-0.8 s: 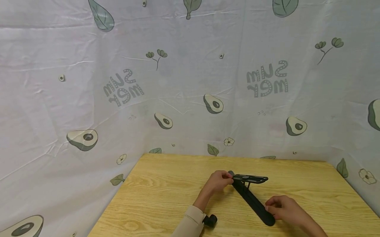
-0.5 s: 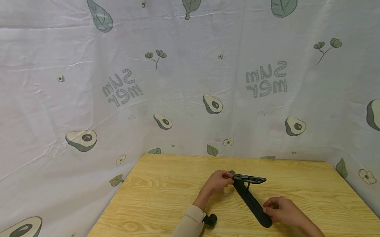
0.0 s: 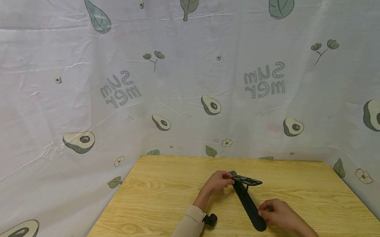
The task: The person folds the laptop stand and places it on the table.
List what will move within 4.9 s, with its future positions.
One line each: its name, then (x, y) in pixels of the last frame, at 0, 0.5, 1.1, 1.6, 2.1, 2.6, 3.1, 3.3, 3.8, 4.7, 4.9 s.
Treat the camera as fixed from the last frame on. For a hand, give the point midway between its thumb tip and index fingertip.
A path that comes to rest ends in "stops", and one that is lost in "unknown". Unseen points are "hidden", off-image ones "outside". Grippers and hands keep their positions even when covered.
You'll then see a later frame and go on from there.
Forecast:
right hand: (254, 211) (251, 213) (248, 215) (245, 216) (244, 215) (244, 214) (244, 213) (243, 210) (244, 185) (238, 181) (238, 182)

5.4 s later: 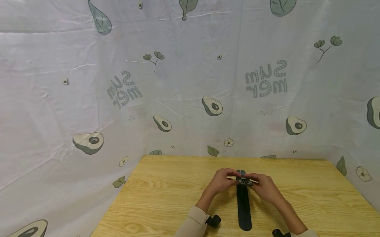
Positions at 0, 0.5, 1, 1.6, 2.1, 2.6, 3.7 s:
left hand: (235, 179) (235, 181) (235, 182) (235, 184) (235, 185) stops
right hand: (241, 181) (242, 182) (242, 183) (241, 184) (241, 186) (240, 188) (240, 190)

